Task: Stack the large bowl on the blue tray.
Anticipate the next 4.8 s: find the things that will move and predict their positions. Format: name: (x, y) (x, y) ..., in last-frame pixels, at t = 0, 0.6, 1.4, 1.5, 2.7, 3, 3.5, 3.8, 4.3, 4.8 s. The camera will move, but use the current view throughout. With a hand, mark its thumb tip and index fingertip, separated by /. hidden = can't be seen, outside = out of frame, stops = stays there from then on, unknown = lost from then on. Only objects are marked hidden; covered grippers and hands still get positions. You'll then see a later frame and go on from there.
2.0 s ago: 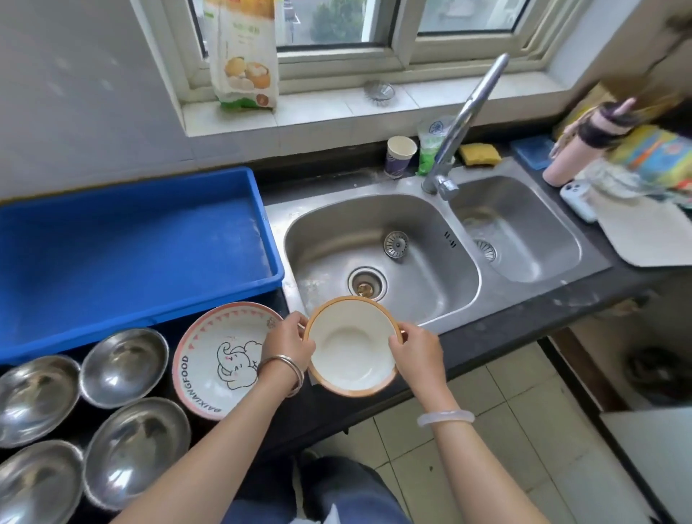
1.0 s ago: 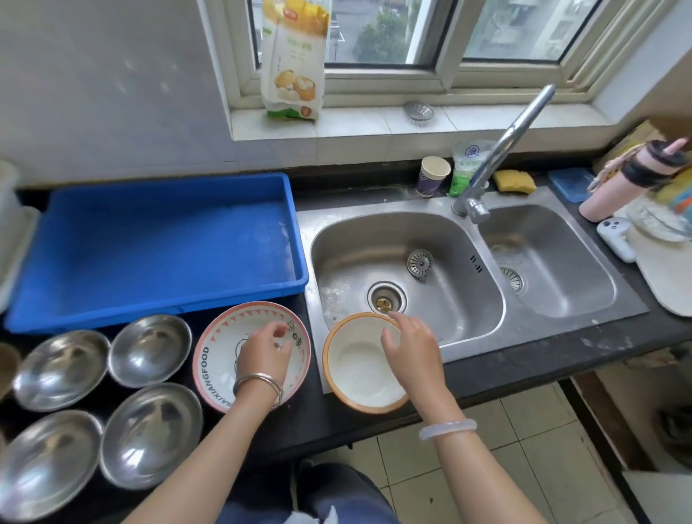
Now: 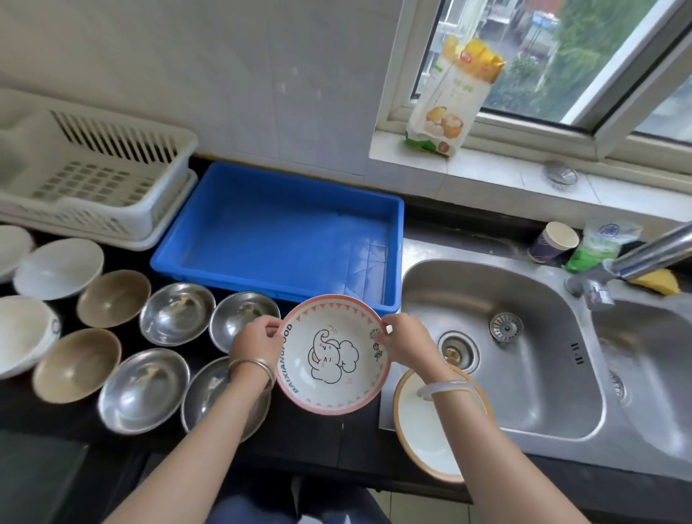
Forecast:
white bowl with orange rim: (435, 426) (435, 426) (435, 426) (435, 426) (435, 426) (435, 426) (435, 426) (437, 418) (439, 416) (366, 298)
large elephant-print bowl with pink rim: (332, 354) (283, 248) (251, 233) (249, 231) (236, 200) (233, 196) (236, 213) stops
left hand: (283, 326)/(287, 327) (233, 241)/(240, 243) (212, 230)/(223, 229) (212, 232)/(222, 229) (209, 219)/(216, 219) (216, 225)/(214, 221) (309, 288)/(312, 282) (393, 372)/(394, 357) (401, 390)/(410, 378) (329, 285)/(329, 284)
right hand: (379, 332)/(379, 340) (334, 247)/(331, 246) (295, 241)/(292, 241) (294, 241)/(289, 243) (268, 221)/(272, 222) (268, 215)/(265, 220) (368, 280)/(358, 288) (469, 382)/(473, 371) (485, 437)/(476, 429) (415, 315)/(407, 303)

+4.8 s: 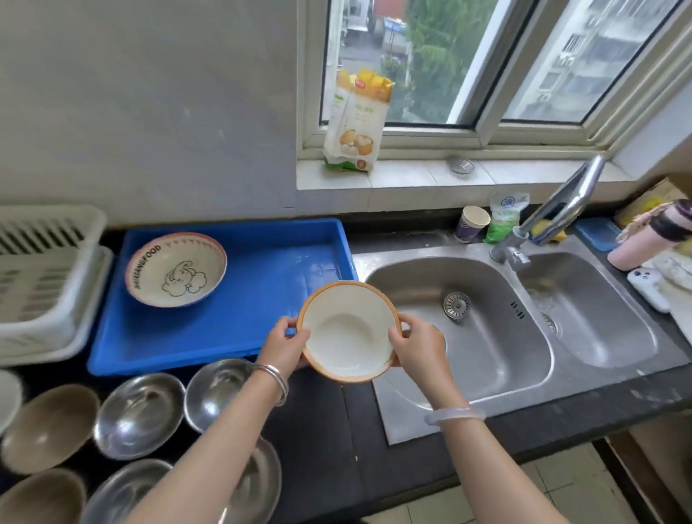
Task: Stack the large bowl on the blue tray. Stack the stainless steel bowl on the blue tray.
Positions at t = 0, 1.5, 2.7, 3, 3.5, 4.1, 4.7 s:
white bowl with orange rim: (348, 331) (171, 261) stops
stainless steel bowl: (218, 393) (218, 393) (218, 393) (226, 396) (245, 384) (252, 417) (253, 412)
stainless steel bowl: (253, 483) (253, 483) (253, 483) (242, 483) (255, 449) (252, 426) (259, 421)
left hand: (306, 328)/(306, 327) (140, 278)/(145, 275) (209, 455)/(208, 445) (202, 451)/(212, 437) (217, 425)/(217, 421) (214, 425)/(212, 414) (217, 417)/(219, 407)
right hand: (394, 330)/(383, 321) (215, 257)/(210, 259) (267, 384)/(264, 388) (261, 391)/(255, 401) (284, 380)/(276, 388) (289, 400)/(289, 403) (282, 397)/(279, 393)

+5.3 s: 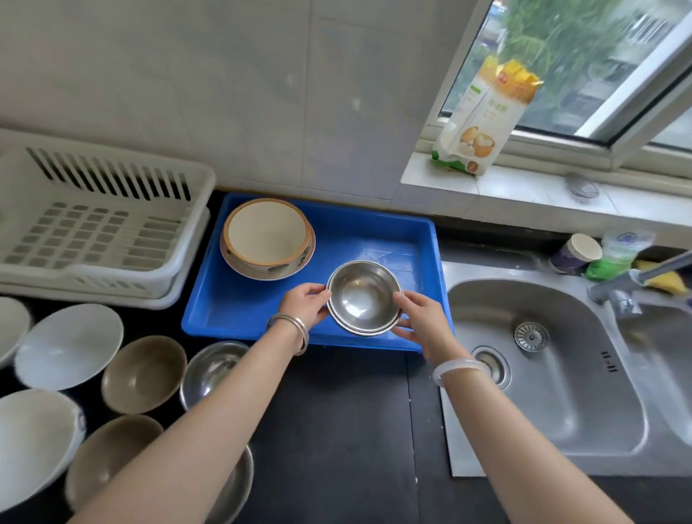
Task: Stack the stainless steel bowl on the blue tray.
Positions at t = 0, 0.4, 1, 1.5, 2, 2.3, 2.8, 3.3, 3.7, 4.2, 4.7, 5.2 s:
stainless steel bowl: (364, 296) (357, 274) (351, 249) (348, 238) stops
stainless steel bowl: (363, 305) (356, 281) (349, 256) (347, 245) stops
stainless steel bowl: (212, 373) (212, 373) (212, 373) (212, 373) (212, 373) (212, 373) (212, 373) (241, 379) (268, 380) (272, 397) (271, 398) (294, 322)
stainless steel bowl: (236, 484) (236, 484) (236, 484) (236, 484) (236, 484) (236, 484) (236, 484) (206, 510) (238, 469) (263, 422) (269, 413) (297, 329)
left hand: (328, 293)/(329, 289) (330, 278)/(326, 272) (333, 265)/(334, 262) (327, 252)/(328, 254) (328, 259)/(323, 260) (318, 286)/(318, 281) (217, 437)/(223, 412) (190, 439)/(202, 425) (213, 416)/(217, 407) (223, 402)/(231, 397) (239, 410)/(234, 396) (258, 323)/(258, 312)
right hand: (394, 293)/(389, 295) (383, 273)/(379, 274) (374, 256)/(373, 255) (370, 246)/(369, 247) (381, 249)/(374, 250) (376, 266)/(366, 267) (276, 374)/(271, 373) (276, 376)/(271, 373) (309, 378)/(299, 376) (311, 385)/(301, 381) (301, 383)/(296, 376) (328, 309)/(316, 303)

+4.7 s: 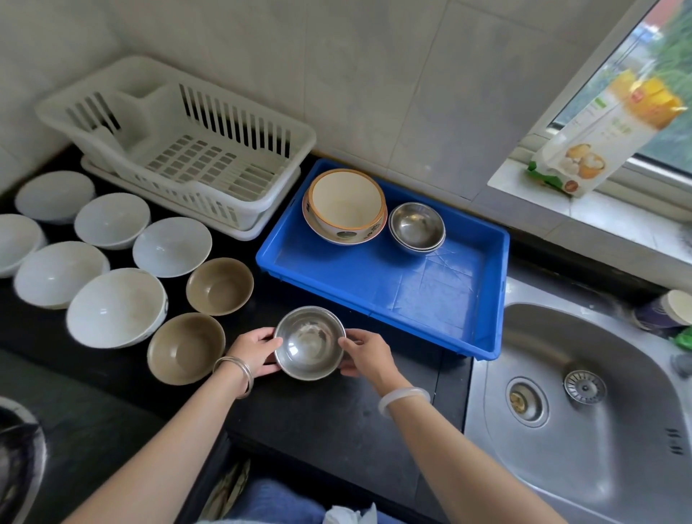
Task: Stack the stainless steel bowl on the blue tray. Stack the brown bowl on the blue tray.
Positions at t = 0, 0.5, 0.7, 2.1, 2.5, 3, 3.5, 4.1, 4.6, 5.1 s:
stainless steel bowl: (310, 342) (350, 280) (392, 253) (420, 220) stops
stainless steel bowl: (309, 348) (351, 283) (393, 256) (421, 223) (424, 223) hidden hidden hidden hidden hidden
brown bowl: (220, 286) (220, 286) (220, 286) (220, 286) (220, 286) (220, 286) (220, 287) (220, 304) (217, 343) (227, 323)
brown bowl: (186, 348) (186, 348) (186, 348) (186, 348) (186, 348) (186, 348) (196, 351) (229, 353) (226, 349) (233, 328)
left hand: (282, 341)/(280, 330) (321, 270)/(322, 261) (364, 243)/(365, 238) (406, 228)/(394, 204) (391, 244)/(386, 229) (256, 320)/(251, 305) (181, 380)/(141, 357) (197, 369)/(191, 352) (190, 355)/(195, 350) (195, 337)/(197, 327)
right hand: (340, 339)/(337, 332) (384, 278)/(374, 270) (424, 253)/(417, 245) (445, 232)/(442, 227) (449, 242)/(437, 243) (309, 302)/(296, 310) (240, 298)/(245, 294) (254, 300)/(246, 304) (245, 330)/(241, 317) (255, 318)/(255, 303)

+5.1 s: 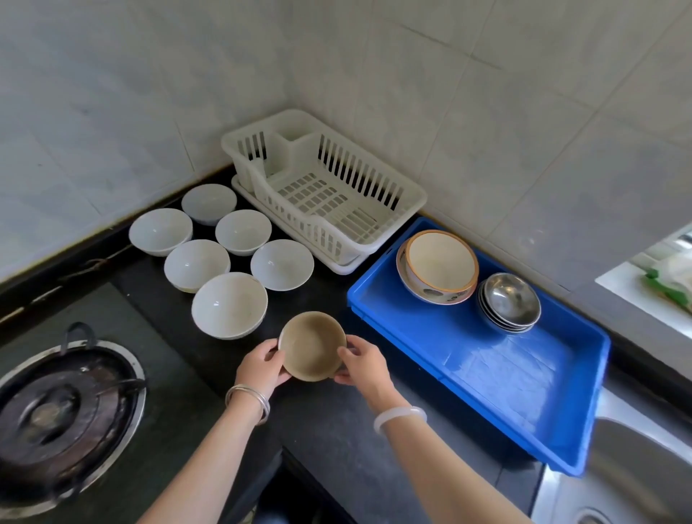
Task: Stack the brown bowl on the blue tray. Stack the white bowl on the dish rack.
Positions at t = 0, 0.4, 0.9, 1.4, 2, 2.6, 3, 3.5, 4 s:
brown bowl: (313, 346) (437, 327) (553, 371) (558, 357) (561, 339) stops
brown bowl: (313, 351) (431, 332) (544, 375) (552, 361) (560, 342) (563, 343) hidden hidden hidden
left hand: (284, 350)/(285, 340) (409, 319)/(410, 314) (531, 371)/(522, 358) (536, 361)/(532, 350) (539, 344)/(536, 336) (518, 346)/(519, 342) (414, 334)/(420, 326) (229, 330)/(226, 306) (216, 327)/(193, 306)
right hand: (336, 348)/(338, 334) (460, 344)/(458, 331) (548, 400)/(554, 389) (552, 379)/(557, 371) (557, 360)/(567, 356) (566, 379)/(555, 371) (474, 357)/(461, 352) (306, 296)/(309, 290) (301, 285)/(305, 276)

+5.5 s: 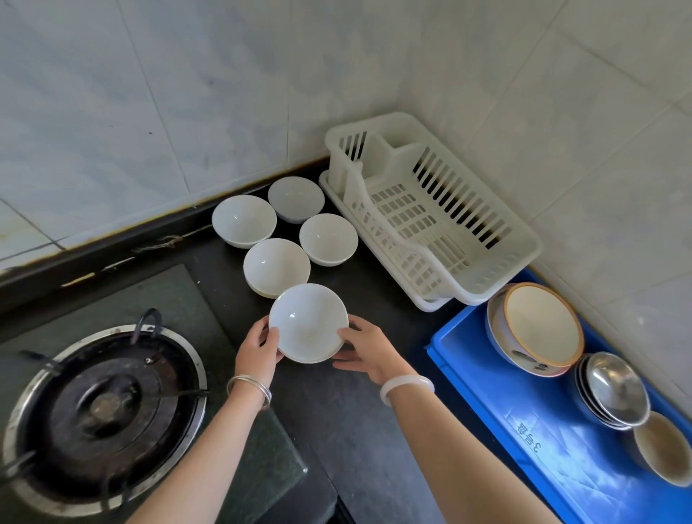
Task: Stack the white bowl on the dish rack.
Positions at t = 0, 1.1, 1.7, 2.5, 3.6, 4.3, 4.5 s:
white bowl: (308, 321) (422, 183) (411, 182) (410, 186) (410, 174) stops
white bowl with patterned side: (308, 333) (419, 200) (409, 200) (407, 203) (405, 190) stops
white bowl: (329, 239) (329, 239) (329, 239) (329, 239) (330, 240) (279, 260) (278, 263)
left hand: (274, 329)/(274, 316) (388, 182)/(391, 181) (385, 187)/(387, 184) (387, 195)/(389, 193) (259, 282)/(245, 254) (243, 268)/(247, 262) (250, 277)/(247, 266)
right hand: (338, 331)/(336, 317) (442, 201)/(438, 197) (431, 199)/(428, 197) (432, 201)/(425, 204) (350, 253)/(347, 250) (311, 255)/(311, 262) (311, 258)/(310, 263)

